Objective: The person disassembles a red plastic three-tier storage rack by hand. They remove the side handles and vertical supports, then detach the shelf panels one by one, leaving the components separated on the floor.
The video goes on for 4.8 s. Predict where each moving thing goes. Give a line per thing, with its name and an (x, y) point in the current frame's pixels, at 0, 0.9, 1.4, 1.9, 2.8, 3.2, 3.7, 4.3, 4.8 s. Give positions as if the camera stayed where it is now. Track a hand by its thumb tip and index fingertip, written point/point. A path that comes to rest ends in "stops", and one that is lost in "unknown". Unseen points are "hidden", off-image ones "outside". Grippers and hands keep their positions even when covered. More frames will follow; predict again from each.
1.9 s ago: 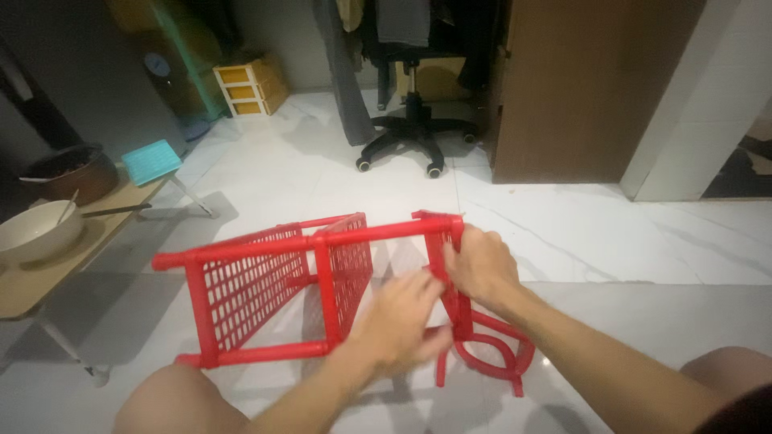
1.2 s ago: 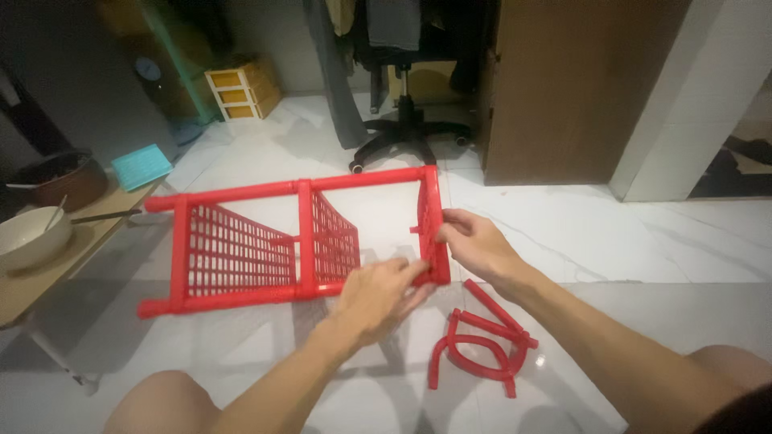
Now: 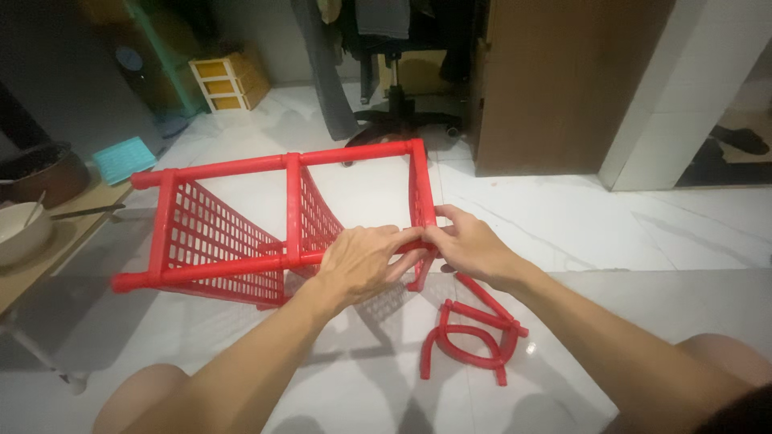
red plastic storage rack: (271, 227) (271, 243) (275, 243) (275, 241) (272, 235) (268, 238) (269, 235) (273, 247) (271, 244)
red plastic support tube: (355, 152) (354, 164) (358, 163) (355, 162) (355, 160) (352, 162) (354, 161) (357, 171) (355, 169)
left hand: (422, 257)/(420, 235) (426, 267)/(424, 254) (435, 264)/(425, 258) (439, 258)/(419, 263) (438, 258)/(423, 253) (435, 259)/(421, 259) (439, 259)/(421, 254) (438, 267)/(428, 275) (440, 270)/(432, 269)
right hand: (427, 228)/(433, 213) (430, 228)/(432, 240) (433, 227)/(433, 235) (425, 232)/(438, 246) (428, 229)/(429, 246) (425, 229)/(426, 249) (429, 229)/(433, 251) (433, 242)/(439, 259) (419, 237)/(431, 248)

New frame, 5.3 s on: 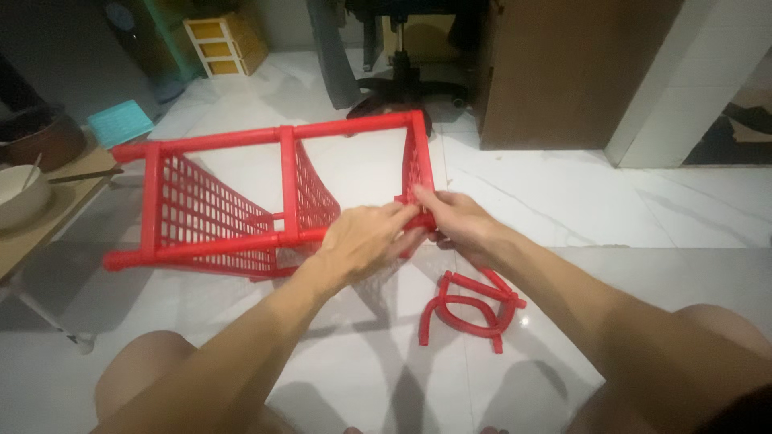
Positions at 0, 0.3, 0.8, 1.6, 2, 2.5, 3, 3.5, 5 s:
red plastic support tube: (351, 124) (356, 119) (353, 110) (355, 106) (351, 104) (350, 105) (348, 107) (350, 109) (349, 113)
left hand: (420, 234)/(412, 215) (418, 219)/(411, 201) (411, 196)/(406, 183) (411, 192)/(399, 181) (410, 197)/(399, 183) (417, 198)/(411, 182) (419, 203)/(416, 191) (418, 206)/(419, 193) (419, 213)/(414, 206)
right hand: (418, 187)/(416, 212) (417, 174)/(415, 205) (412, 155)/(410, 190) (416, 152)/(411, 185) (415, 154)/(415, 189) (416, 157)/(415, 191) (419, 162)/(414, 193) (420, 165)/(413, 195) (420, 174)/(417, 199)

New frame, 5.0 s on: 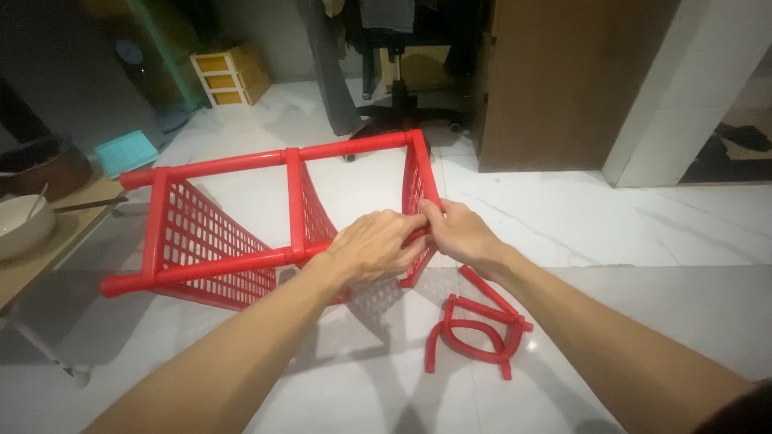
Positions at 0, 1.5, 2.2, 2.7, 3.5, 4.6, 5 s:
red perforated shelf panel: (417, 203) (420, 216) (421, 213) (422, 218) (423, 213) (432, 215) (441, 218)
red plastic support tube: (353, 146) (354, 141) (353, 144) (356, 148) (353, 148) (361, 146) (370, 153)
left hand: (424, 243)/(419, 235) (402, 229)/(389, 227) (402, 243)/(392, 240) (402, 244)/(392, 241) (410, 244)/(400, 246) (430, 251)/(414, 235) (396, 174)/(377, 137)
right hand: (425, 203)/(422, 227) (416, 249)/(429, 199) (426, 249)/(426, 189) (425, 250)/(421, 194) (430, 251)/(426, 196) (445, 243)/(440, 200) (447, 257)/(445, 212)

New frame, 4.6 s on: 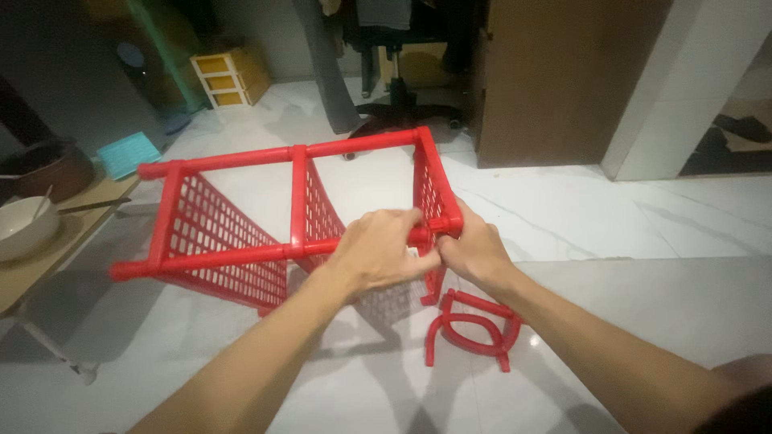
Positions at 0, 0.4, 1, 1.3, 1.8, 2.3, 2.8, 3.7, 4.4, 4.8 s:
red plastic storage rack: (271, 227) (267, 234) (253, 266) (255, 271) (248, 278) (247, 295) (253, 295) (281, 277) stops
red perforated shelf panel: (432, 211) (445, 213) (446, 226) (444, 226) (435, 232) (451, 232) (542, 222) (492, 264) (424, 288) (423, 311)
red plastic support tube: (361, 143) (369, 151) (363, 183) (364, 186) (361, 195) (349, 217) (352, 212) (362, 210) (357, 231) (361, 236)
left hand: (430, 247)/(414, 231) (395, 171)/(377, 134) (423, 180)/(413, 164) (426, 178)/(419, 169) (431, 190)/(423, 181) (423, 214)/(394, 203) (420, 197)/(391, 198) (409, 195)/(403, 183) (412, 216)/(404, 201) (416, 225)/(402, 212)
right hand: (445, 239)/(440, 196) (448, 253)/(446, 208) (430, 244)/(442, 252) (445, 235)/(458, 233) (462, 249)/(465, 243) (477, 227)/(489, 231) (572, 226)/(587, 233) (534, 270)/(521, 276) (468, 326)/(454, 341) (472, 310)/(452, 318)

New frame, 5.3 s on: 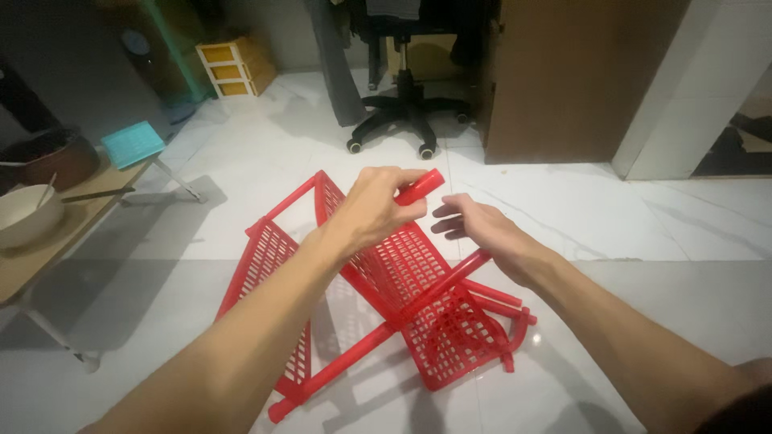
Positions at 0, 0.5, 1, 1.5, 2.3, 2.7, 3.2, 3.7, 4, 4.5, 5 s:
red plastic storage rack: (320, 287) (324, 290) (338, 293) (340, 293) (346, 289) (348, 287) (347, 289) (347, 289) (331, 285) (314, 276) (309, 274)
red plastic support tube: (386, 210) (413, 222) (423, 221) (444, 232) (470, 255) (470, 260) (472, 257) (474, 260) (507, 253) (494, 292) hidden
left hand: (421, 205)/(429, 174) (422, 232)/(415, 187) (388, 252)/(350, 250) (397, 260)/(374, 251) (413, 277)/(386, 268) (413, 285)/(382, 283) (413, 284)/(381, 285) (409, 280)/(379, 286) (390, 280)/(365, 280) (333, 249)/(321, 266) (313, 233)/(311, 250)
right hand: (454, 199)/(438, 214) (448, 188)/(437, 209) (476, 194)/(461, 208) (425, 258)/(423, 232) (429, 272)/(443, 272) (433, 277)/(447, 280) (433, 275)/(446, 270) (429, 275)/(443, 265) (464, 248)/(481, 241) (487, 284)/(479, 283) (487, 254)/(472, 257)

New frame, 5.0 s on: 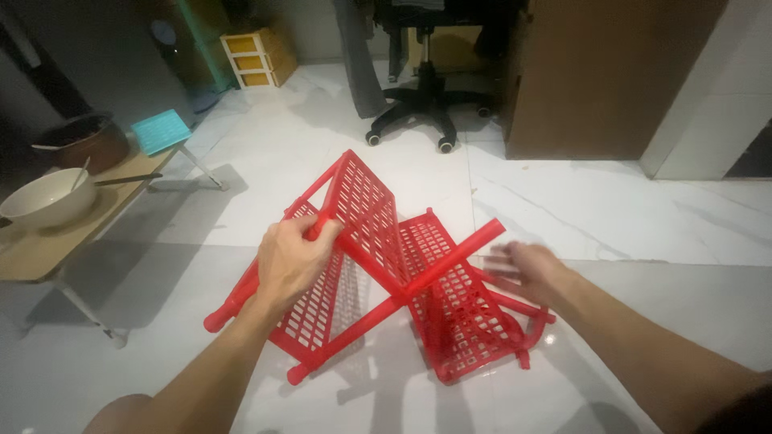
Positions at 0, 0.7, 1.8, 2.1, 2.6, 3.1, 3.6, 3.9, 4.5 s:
red plastic storage rack: (328, 263) (334, 256) (330, 238) (334, 234) (333, 224) (333, 218) (331, 204) (325, 206) (325, 207)
left hand: (333, 223)/(330, 240) (346, 191)/(332, 202) (404, 287)/(389, 272) (408, 291)/(388, 274) (415, 280)/(395, 259) (420, 269)/(382, 262) (414, 253)/(377, 251) stops
right hand: (506, 250)/(490, 253) (450, 286)/(444, 266) (446, 275)/(433, 250) (435, 283)/(447, 271) (437, 271)/(456, 258) (448, 260)/(459, 252) (442, 246)/(453, 238) (433, 248)/(444, 231) (438, 247)/(449, 237)

